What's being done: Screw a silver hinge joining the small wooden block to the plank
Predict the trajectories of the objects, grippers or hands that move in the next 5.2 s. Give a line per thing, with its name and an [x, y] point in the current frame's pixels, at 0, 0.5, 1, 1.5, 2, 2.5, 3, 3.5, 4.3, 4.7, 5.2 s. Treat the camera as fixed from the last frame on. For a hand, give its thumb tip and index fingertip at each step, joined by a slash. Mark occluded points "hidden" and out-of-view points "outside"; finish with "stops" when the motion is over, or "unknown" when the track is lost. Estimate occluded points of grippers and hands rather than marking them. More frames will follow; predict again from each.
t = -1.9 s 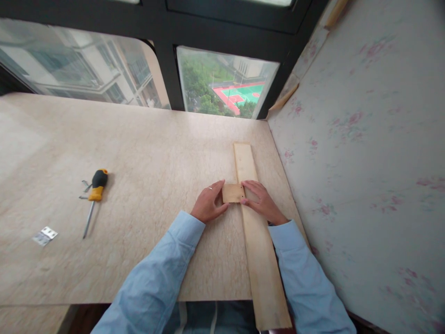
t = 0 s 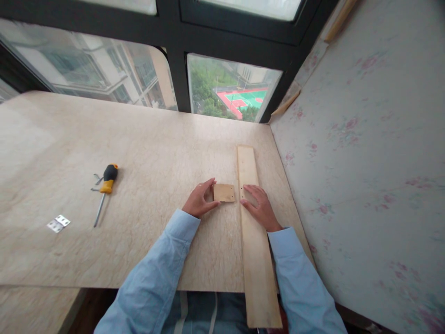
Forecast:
small wooden block: [224, 193] [162, 194] [62, 215] [97, 211] [221, 203] [234, 193] [234, 193] [234, 193] [230, 194] stops
left hand: [219, 203]/[216, 179] [162, 206]/[149, 184] [75, 220]/[44, 211] [107, 218]/[84, 206] [219, 213]/[215, 190] [228, 201]/[226, 181] [229, 201]/[227, 181] [231, 203]/[226, 180] [225, 204]/[222, 181] stops
right hand: [242, 200]/[242, 186] [242, 201]/[243, 189] [244, 203]/[244, 189] [244, 201]/[245, 190] [250, 195]/[247, 187] [246, 198]/[246, 186] [243, 200]/[241, 189] stops

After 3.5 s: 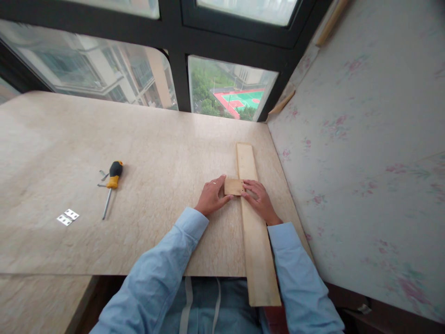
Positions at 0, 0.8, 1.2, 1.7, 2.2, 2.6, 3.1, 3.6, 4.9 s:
left hand: [231, 197]/[227, 175] [226, 198]/[223, 176] [224, 197]/[223, 178] [225, 196]/[226, 178] [222, 203]/[222, 183] [183, 210]/[184, 194] [89, 219]/[86, 206] [80, 223]/[73, 206] [84, 222]/[60, 199]
right hand: [243, 193]/[241, 186] [243, 194]/[241, 183] [243, 194]/[241, 183] [243, 193]/[242, 183] [244, 194]/[243, 186] [245, 195]/[244, 187] [245, 194]/[246, 185] [148, 209]/[149, 195] [75, 216]/[83, 212]

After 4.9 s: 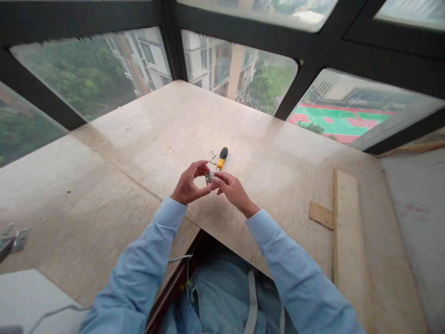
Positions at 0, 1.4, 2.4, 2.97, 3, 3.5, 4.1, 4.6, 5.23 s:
silver hinge: [210, 177] [345, 230] [350, 218] [355, 224] [354, 224] [351, 221] [352, 223] [350, 222] [342, 216]
left hand: [213, 185]/[209, 163] [347, 234]/[334, 230] [350, 218]/[346, 218] [351, 225]/[349, 221] [351, 225]/[349, 221] [345, 223]/[349, 222] [348, 222]/[349, 220] [352, 222]/[345, 220] [336, 214]/[335, 209]
right hand: [212, 179]/[210, 177] [349, 235]/[342, 227] [349, 222]/[345, 215] [357, 223]/[351, 218] [357, 223]/[350, 217] [348, 223]/[342, 212] [353, 223]/[344, 212] [356, 222]/[346, 216] [345, 221]/[345, 212]

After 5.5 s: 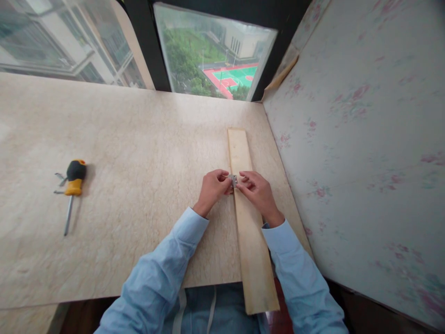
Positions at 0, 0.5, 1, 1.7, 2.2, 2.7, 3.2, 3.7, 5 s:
right hand: [237, 184]/[237, 174] [234, 186]/[231, 175] [234, 187]/[234, 174] [236, 185]/[237, 169] [238, 183]/[237, 170] [238, 184]/[234, 173] [238, 184]/[235, 173] [240, 184]/[239, 170] [52, 195]/[55, 196]

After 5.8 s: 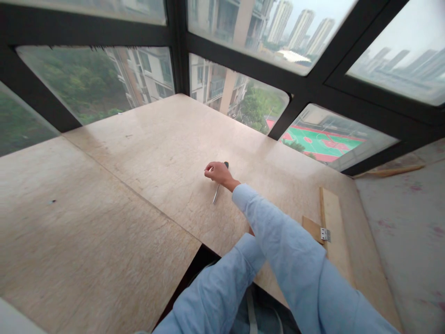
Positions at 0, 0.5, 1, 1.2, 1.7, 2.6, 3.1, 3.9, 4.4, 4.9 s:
small silver screw: [234, 179] [252, 183] [329, 218] [342, 227] [332, 228] [326, 228] stops
right hand: [206, 173]/[205, 174] [255, 180]/[255, 179] [332, 219]/[327, 218] [348, 228]/[342, 228] [338, 229]/[331, 229] [332, 229]/[328, 228] [332, 230]/[329, 224] [331, 227]/[323, 223] [334, 229]/[327, 224] [348, 234]/[341, 231]

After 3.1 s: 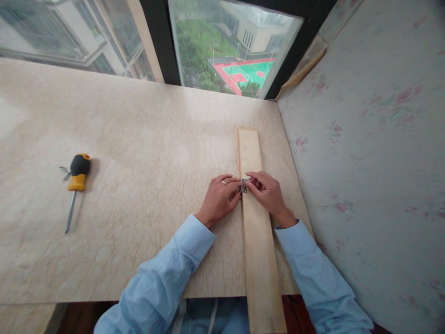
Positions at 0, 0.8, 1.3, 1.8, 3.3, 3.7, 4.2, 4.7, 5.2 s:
small silver screw: [67, 176] [67, 176] [67, 176] [67, 176] [61, 182] [48, 174] [222, 176] [245, 184] [246, 185]
left hand: [239, 194]/[245, 186] [238, 194]/[245, 187] [238, 194]/[244, 187] [231, 197]/[237, 189] [62, 185]/[68, 185] [48, 174]/[53, 170] [219, 178]/[222, 177] [242, 185]/[246, 186] [243, 187]/[247, 187]
right hand: [247, 182]/[244, 176] [244, 180]/[238, 178] [246, 181]/[241, 178] [257, 183]/[252, 180] [280, 224]/[279, 220] [278, 225]/[277, 217] [278, 224]/[273, 219] [275, 226]/[268, 222] [275, 226]/[267, 222]

